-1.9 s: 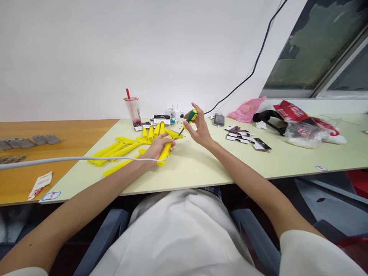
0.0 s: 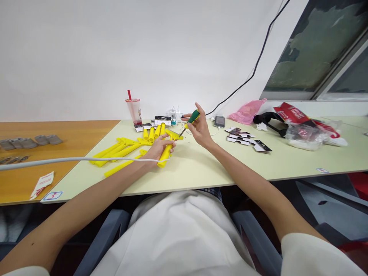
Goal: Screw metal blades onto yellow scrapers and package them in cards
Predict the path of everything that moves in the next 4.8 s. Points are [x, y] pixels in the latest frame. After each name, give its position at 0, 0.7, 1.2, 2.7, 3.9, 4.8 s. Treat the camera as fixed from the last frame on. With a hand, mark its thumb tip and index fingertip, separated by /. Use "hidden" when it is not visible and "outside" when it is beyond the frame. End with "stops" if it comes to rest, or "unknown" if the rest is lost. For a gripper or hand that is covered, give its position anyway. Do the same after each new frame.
green and yellow screwdriver: [191, 120] [192, 121] [190, 121] [191, 120] [211, 106] [192, 130]
yellow scraper with blade: [168, 148] [168, 149] [168, 148] [168, 149] [165, 133] [174, 123]
left hand: [176, 142]/[173, 134] [176, 142]/[174, 135] [176, 143]/[175, 135] [177, 142]/[172, 135] [171, 132]/[165, 121] [175, 132]/[175, 126]
right hand: [188, 124]/[195, 102] [186, 126]/[195, 103] [186, 126]/[194, 103] [185, 124]/[193, 105] [204, 110]/[220, 91] [186, 143]/[180, 143]

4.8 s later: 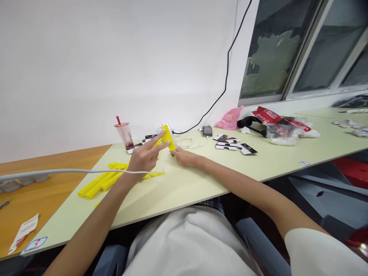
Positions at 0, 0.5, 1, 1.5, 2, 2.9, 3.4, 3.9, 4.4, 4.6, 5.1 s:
green and yellow screwdriver: [178, 147] [174, 155] stops
yellow scraper with blade: [161, 143] [174, 137] [164, 107] [171, 78] [168, 97] [176, 113] [179, 125] [184, 123] [174, 139] [172, 139] [174, 124]
black and white packaging card: [247, 150] [247, 150] [245, 143] [204, 133] [186, 151] [171, 136] [165, 126] [174, 115] [169, 136] [147, 137] [155, 115]
left hand: [163, 151]/[162, 145] [170, 145]/[183, 138] [170, 114]/[167, 106] [178, 80]/[175, 80] [173, 98]/[168, 93] [180, 107]/[181, 107] [183, 118]/[175, 121] [182, 122]/[185, 114] [153, 143]/[170, 132] [146, 119]/[160, 130] [151, 74]/[162, 96]
right hand: [179, 158]/[172, 158] [194, 149]/[187, 144] [243, 149]/[247, 144] [204, 140]/[211, 132] [192, 151]/[198, 152] [192, 133]/[190, 136] [190, 132]/[191, 135] [188, 126]/[203, 106] [176, 148]/[176, 147] [176, 148]/[166, 132] [189, 129]/[174, 114]

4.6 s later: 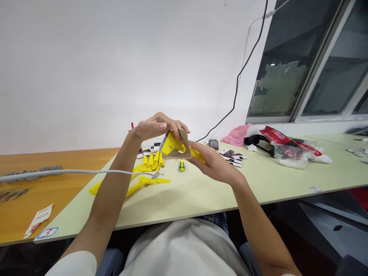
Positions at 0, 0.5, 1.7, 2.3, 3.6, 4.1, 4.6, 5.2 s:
yellow scraper with blade: [185, 149] [186, 135] [187, 146] [186, 145] [176, 134] [157, 156] [162, 158] [162, 158]
black and white packaging card: [176, 145] [183, 129] [184, 135] [181, 130] [171, 121] [160, 148] stops
left hand: [168, 130]/[175, 140] [175, 95]/[180, 111] [187, 131]/[185, 129] [184, 124]/[182, 124] [174, 120]/[170, 118] [168, 147]/[165, 146] [154, 153]/[147, 152] [140, 172]/[138, 172]
right hand: [187, 157]/[178, 142] [199, 141]/[187, 127] [184, 145]/[191, 137] [184, 144]/[183, 146] [174, 151]/[177, 150] [157, 167]/[160, 162] [184, 160]/[185, 158] [179, 170]/[180, 166]

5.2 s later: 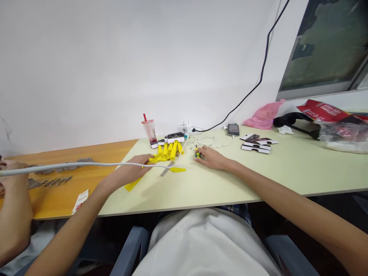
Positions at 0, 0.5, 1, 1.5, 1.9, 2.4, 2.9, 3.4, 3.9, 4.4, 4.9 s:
yellow scraper body: [143, 173] [189, 112] [204, 123] [172, 115] [166, 115] [166, 114] [163, 119] [157, 106] [160, 110] [171, 111] [197, 152]
metal blade: [167, 169] [167, 169] [167, 169] [167, 169] [167, 169] [164, 172] [164, 171] [165, 174] [159, 174] [160, 136] [198, 124]
small yellow clamp plate: [178, 169] [178, 169] [178, 169] [178, 169] [178, 169] [178, 169] [178, 169] [178, 169] [178, 169] [173, 146] [208, 141]
left hand: [154, 162]/[153, 162] [184, 109]/[184, 104] [207, 117]/[211, 104] [178, 100]/[177, 85] [175, 100]/[172, 82] [180, 101]/[179, 84] [182, 106]/[180, 93] [175, 85]/[175, 87] [178, 92]/[178, 91] [186, 94]/[187, 95] [201, 136]/[199, 139]
right hand: [194, 159]/[195, 154] [211, 148]/[209, 147] [210, 150]/[210, 151] [202, 148]/[202, 148] [171, 171]/[168, 167] [175, 171]/[176, 170] [174, 168]/[176, 163] [169, 176]/[171, 163] [174, 178]/[174, 167] [166, 139]/[170, 137] [202, 129]/[203, 129]

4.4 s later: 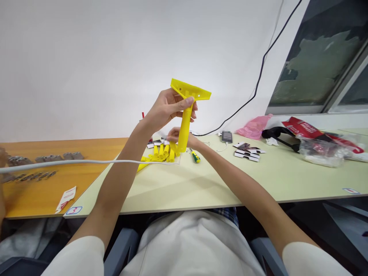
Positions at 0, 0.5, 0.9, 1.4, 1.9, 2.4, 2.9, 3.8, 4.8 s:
yellow scraper body: [187, 112] [195, 154] [190, 165] [191, 167] [190, 167] [188, 166] stops
metal blade: [164, 136] [197, 128] [190, 140] [192, 135] [192, 138] [186, 146] [188, 148] stops
small yellow clamp plate: [174, 146] [207, 144] [202, 150] [203, 147] [203, 147] [198, 154] [200, 141] [195, 134] [190, 138]
left hand: [198, 98]/[195, 99] [201, 139]/[198, 142] [194, 152]/[194, 151] [195, 152]/[194, 151] [196, 153]/[193, 152] [190, 147]/[190, 149] [186, 146]/[190, 148] stops
right hand: [165, 139]/[169, 138] [202, 133]/[202, 134] [196, 139]/[197, 139] [199, 134]/[201, 136] [199, 134]/[202, 137] [191, 143]/[194, 144] [203, 129]/[207, 136] [199, 134]/[205, 139] [196, 139]/[202, 142]

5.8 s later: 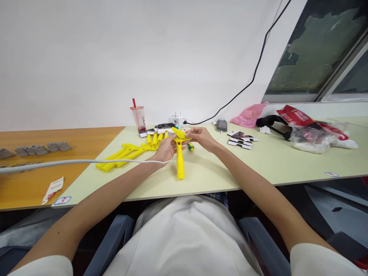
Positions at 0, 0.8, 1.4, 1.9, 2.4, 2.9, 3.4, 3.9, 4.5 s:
left hand: [178, 134]/[181, 132] [179, 133]/[183, 134] [180, 133]/[183, 135] [181, 132]/[184, 135] [181, 133]/[183, 136] [181, 136]/[183, 137] [183, 137]/[183, 136] [185, 139]/[183, 139] [186, 140]/[185, 138]

